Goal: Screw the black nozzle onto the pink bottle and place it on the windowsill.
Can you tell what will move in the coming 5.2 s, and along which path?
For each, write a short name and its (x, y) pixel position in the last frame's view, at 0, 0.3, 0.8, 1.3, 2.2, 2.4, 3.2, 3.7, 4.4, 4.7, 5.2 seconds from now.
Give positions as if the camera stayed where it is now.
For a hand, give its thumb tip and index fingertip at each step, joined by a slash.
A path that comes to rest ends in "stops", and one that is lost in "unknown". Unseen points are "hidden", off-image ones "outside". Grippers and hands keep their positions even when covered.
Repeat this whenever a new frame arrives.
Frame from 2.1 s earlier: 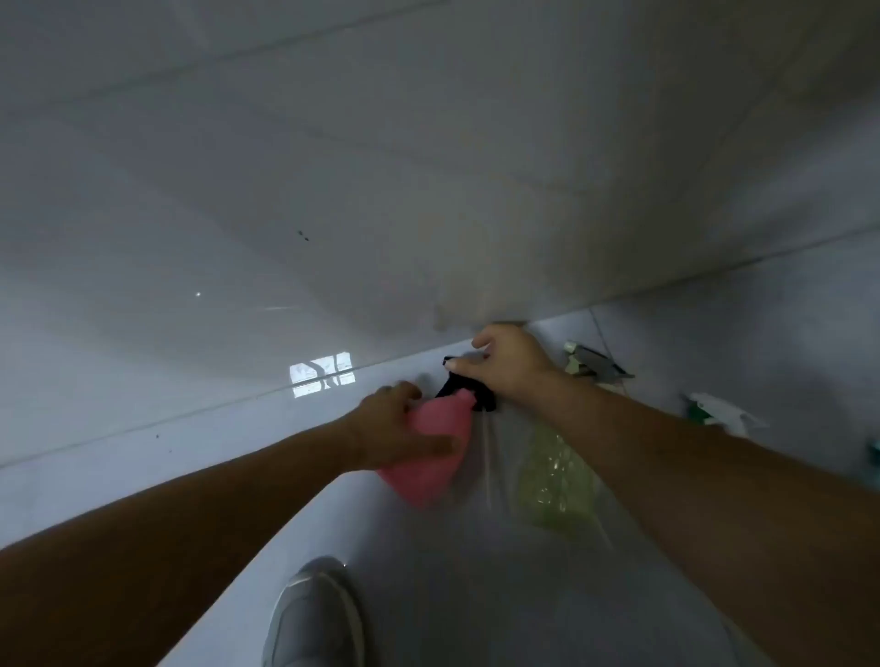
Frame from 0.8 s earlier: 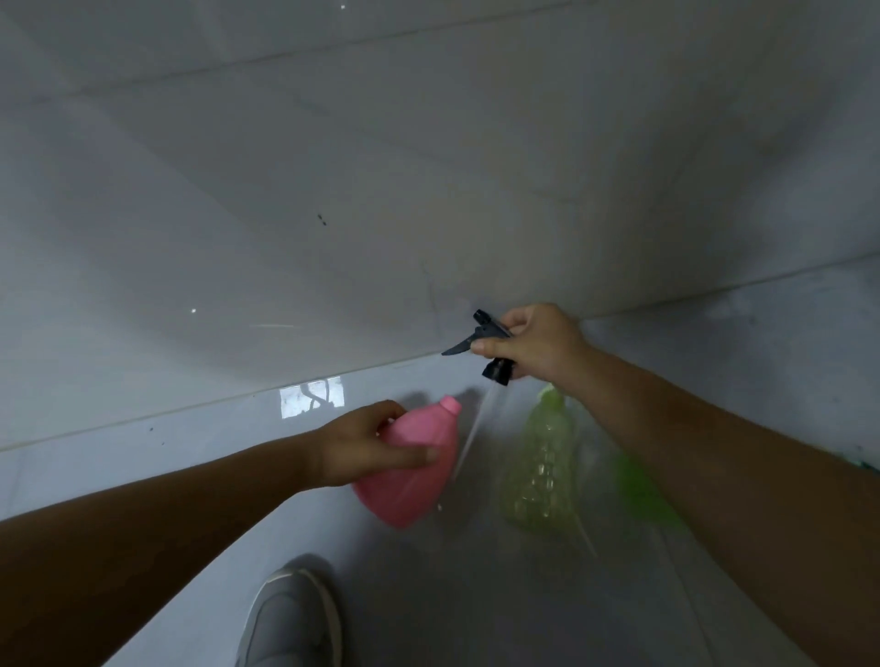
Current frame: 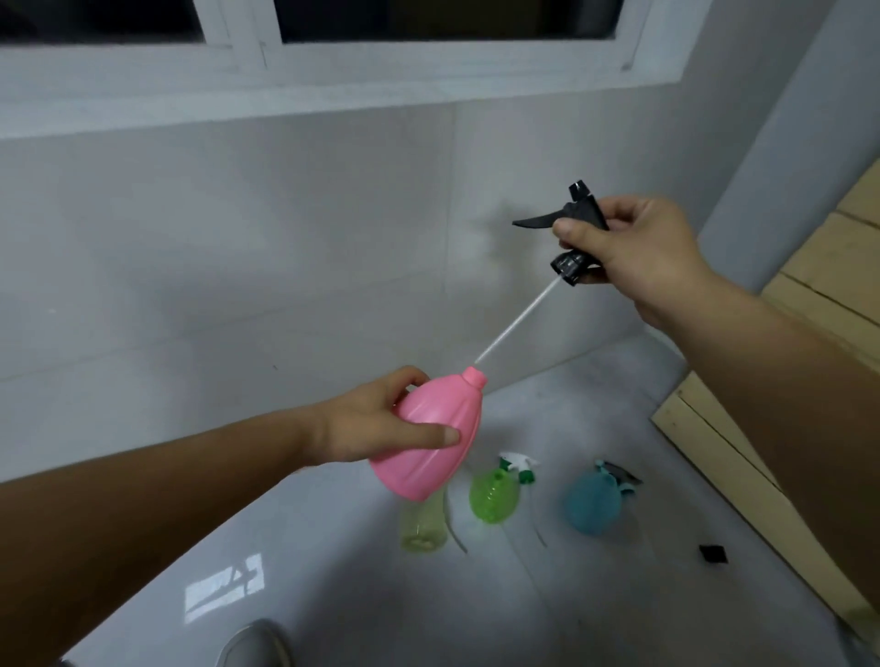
pink bottle: (429, 436) (483, 438) (524, 423) (543, 418) (543, 422) (548, 422) (549, 420) (537, 416) (525, 397) (537, 395) (530, 342)
black spray nozzle: (579, 227) (595, 266) (594, 301) (614, 305) (592, 293) (577, 291) (558, 283) (560, 283) (552, 270) (557, 267) (535, 218)
left hand: (455, 437)/(440, 398) (517, 436)/(491, 386) (557, 406)/(538, 373) (582, 400)/(562, 373) (579, 438)/(548, 401) (569, 409)/(551, 401) (563, 391)/(550, 401) (565, 388)/(542, 398) (566, 369)/(546, 357) (563, 373)/(555, 364) (553, 309)/(543, 311)
right hand: (554, 226)/(566, 222) (570, 268)/(580, 265) (575, 335)/(566, 293) (593, 343)/(586, 300) (571, 335)/(564, 278) (562, 333)/(558, 277) (555, 333)/(556, 312) (556, 332)/(554, 313) (546, 316)/(544, 296) (556, 313)/(556, 304) (584, 279)/(565, 282)

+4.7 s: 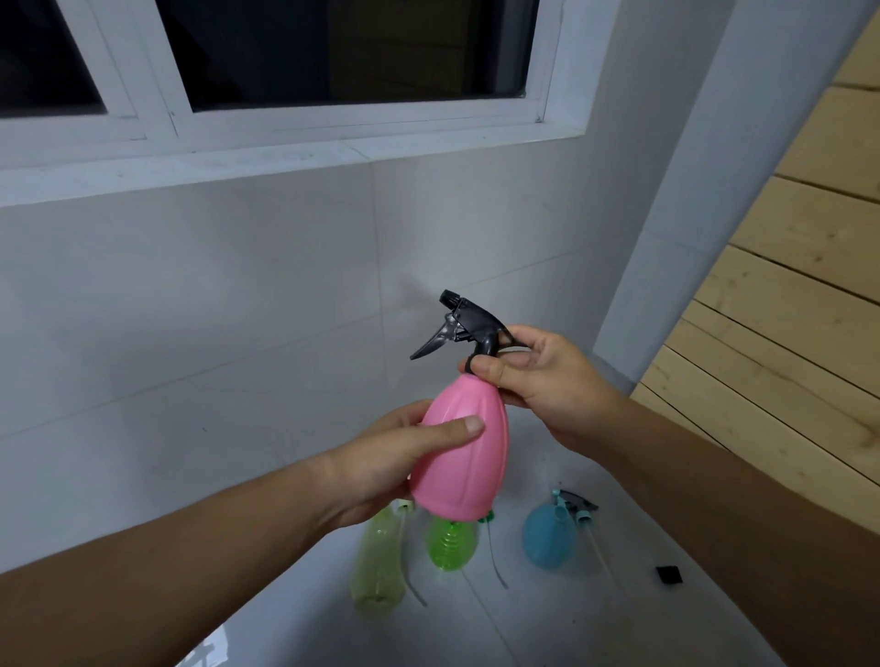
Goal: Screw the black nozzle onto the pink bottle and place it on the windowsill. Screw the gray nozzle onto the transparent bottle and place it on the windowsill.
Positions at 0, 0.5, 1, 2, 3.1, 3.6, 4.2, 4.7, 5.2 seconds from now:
pink bottle: (461, 448) (452, 393) (480, 161) (478, 90) hidden hidden hidden hidden (471, 88)
black spray nozzle: (470, 320) (450, 256) outside outside hidden hidden hidden hidden hidden
transparent yellowish bottle: (380, 564) (380, 564) (380, 564) (380, 564) (380, 564) (381, 557) (384, 559) (388, 492) (365, 453)
gray nozzle with pale green trigger: (403, 506) (403, 506) (403, 506) (403, 506) (403, 506) (397, 488) (396, 489) (422, 401) (498, 278)
left hand: (480, 426)/(480, 413) (466, 363)/(465, 361) (489, 140)/(463, 139) (495, 69)/(462, 79) (383, 474)/(363, 487) (392, 533)/(360, 543) (391, 538)/(367, 548) (395, 481)/(378, 479) (383, 457)/(360, 425)
right hand: (472, 366)/(474, 355) (494, 332)/(481, 332) (506, 154)/(509, 114) (498, 81)/(506, 64) (413, 452)/(418, 463) (378, 480)/(399, 475) (382, 495)/(398, 491) (413, 404)/(423, 402) (485, 272)/(504, 276)

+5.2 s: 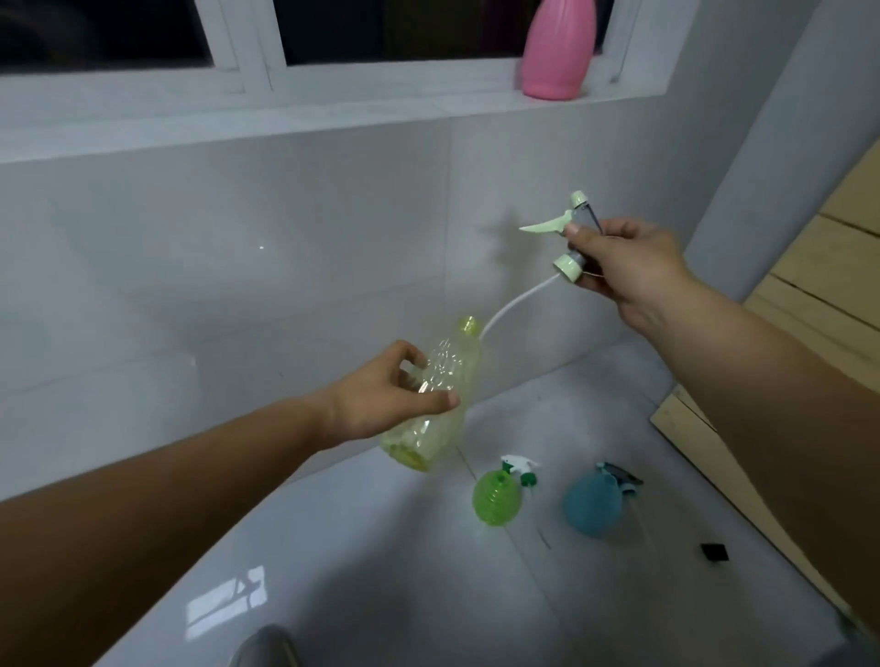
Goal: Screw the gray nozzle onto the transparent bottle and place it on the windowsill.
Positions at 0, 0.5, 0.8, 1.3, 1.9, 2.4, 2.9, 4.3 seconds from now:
transparent yellowish bottle: (435, 397) (427, 441) (428, 436) (445, 413) (462, 406) (469, 405) (461, 402) (470, 321)
gray nozzle with pale green trigger: (580, 231) (669, 216) (669, 214) (576, 256) (526, 280) (531, 281) (520, 274) (487, 176)
left hand: (459, 398)/(432, 371) (453, 444)/(426, 401) (450, 443)/(427, 404) (468, 420)/(444, 383) (483, 405)/(472, 374) (492, 405)/(477, 374) (487, 398)/(470, 365) (480, 315)/(467, 291)
right hand: (565, 226)/(584, 230) (649, 204)/(664, 218) (648, 207)/(662, 222) (559, 255)/(567, 259) (505, 312)/(501, 292) (500, 305)/(510, 291) (498, 303)/(497, 286) (497, 288)/(496, 291)

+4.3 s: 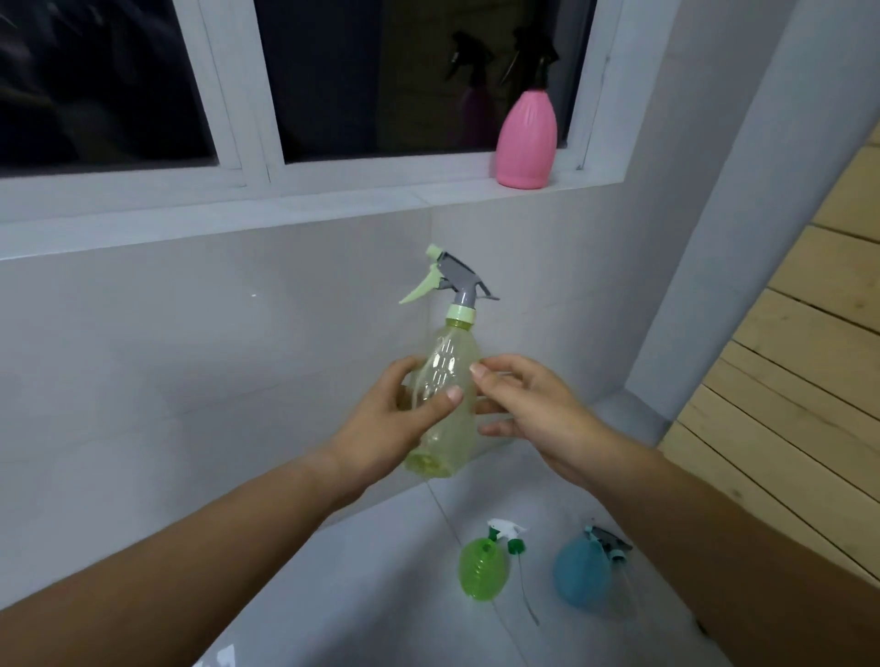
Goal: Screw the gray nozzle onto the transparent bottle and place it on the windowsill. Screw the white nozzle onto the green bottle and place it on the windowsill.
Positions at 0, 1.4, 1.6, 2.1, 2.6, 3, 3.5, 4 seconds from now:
transparent yellowish bottle: (444, 402) (464, 126) (462, 125) (460, 137) stops
gray nozzle with pale green trigger: (455, 278) (460, 7) (458, 8) (465, 66) stops
left hand: (455, 393)/(444, 368) (468, 137)/(452, 121) (470, 141)/(453, 125) (481, 218)/(467, 230) (482, 529)/(454, 522) (485, 586)/(476, 528) (490, 577)/(485, 539) (482, 553)/(475, 548)
right hand: (470, 368)/(471, 368) (484, 118)/(478, 112) (485, 119)/(479, 110) (507, 232)/(506, 232) (498, 489)/(508, 493) (485, 511)/(501, 511) (487, 530)/(503, 522) (490, 528)/(497, 530)

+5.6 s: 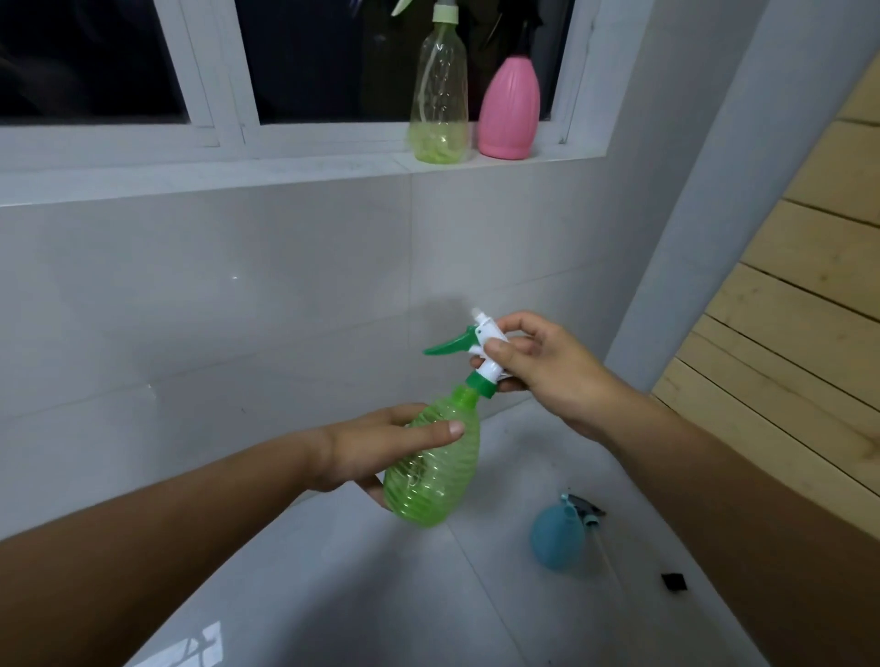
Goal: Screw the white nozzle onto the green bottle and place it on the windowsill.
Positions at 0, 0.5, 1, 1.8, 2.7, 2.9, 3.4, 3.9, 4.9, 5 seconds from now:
green ribbed bottle: (435, 461) (438, 458) (438, 458) (438, 458) (438, 424) (426, 364) (390, 160) (366, 119) stops
white nozzle with green trigger: (488, 348) (486, 346) (481, 343) (478, 344) (481, 324) (431, 254) (374, 8) outside outside outside
left hand: (464, 427)/(460, 432) (470, 421)/(463, 430) (466, 418)/(466, 431) (472, 415)/(464, 429) (473, 392)/(450, 399) (449, 321)/(438, 330) (398, 132)/(383, 137) (377, 79)/(354, 95) (357, 85)/(321, 92) (375, 117)/(359, 136)
right hand: (485, 341)/(484, 339) (470, 378)/(461, 352) (466, 375)/(456, 354) (454, 372)/(455, 349) (464, 358)/(470, 330) (469, 328)/(466, 319) (395, 144)/(408, 115) (389, 76)/(391, 73) (425, 109)/(419, 107) (459, 148)/(449, 151)

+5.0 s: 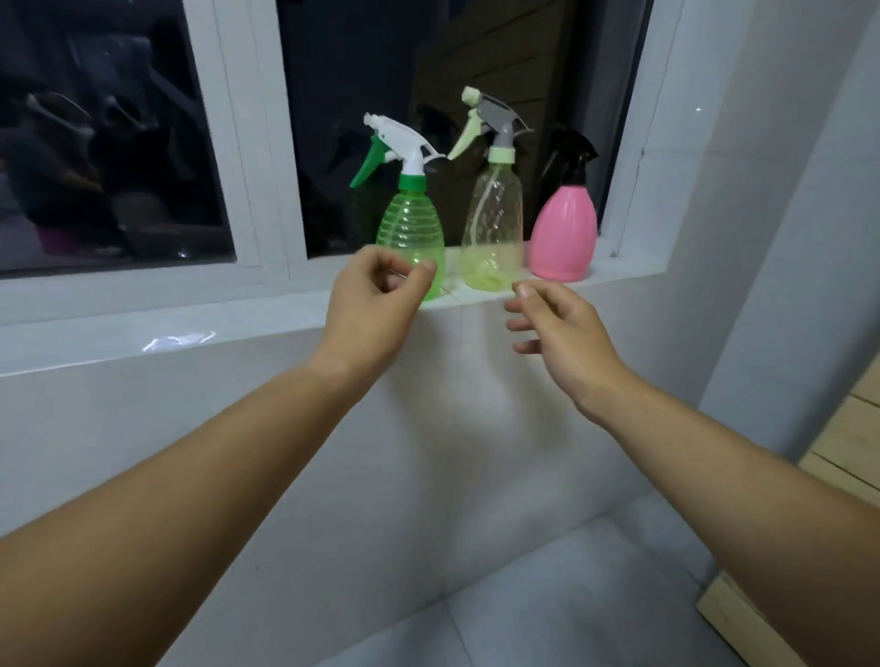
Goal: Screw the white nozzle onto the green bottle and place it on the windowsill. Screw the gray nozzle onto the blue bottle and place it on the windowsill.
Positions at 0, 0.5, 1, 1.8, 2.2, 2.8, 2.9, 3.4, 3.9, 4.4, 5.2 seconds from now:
gray nozzle with blue trigger: outside outside outside outside (639, 579) (643, 459) (628, 469) (560, 530) (569, 547) (572, 548) (581, 529)
left hand: (429, 262)/(411, 279) (586, 614)/(577, 600) outside outside outside/(579, 655) outside outside/(513, 666) outside/(534, 641) outside/(544, 654) outside/(534, 653) outside/(558, 656)
right hand: (521, 289)/(509, 291) (675, 573)/(679, 592) outside outside (631, 582)/(633, 581) (624, 455)/(632, 443) (610, 469)/(618, 453) (536, 557)/(544, 517) (546, 581)/(545, 541) (560, 594)/(548, 542) (568, 552)/(553, 544)

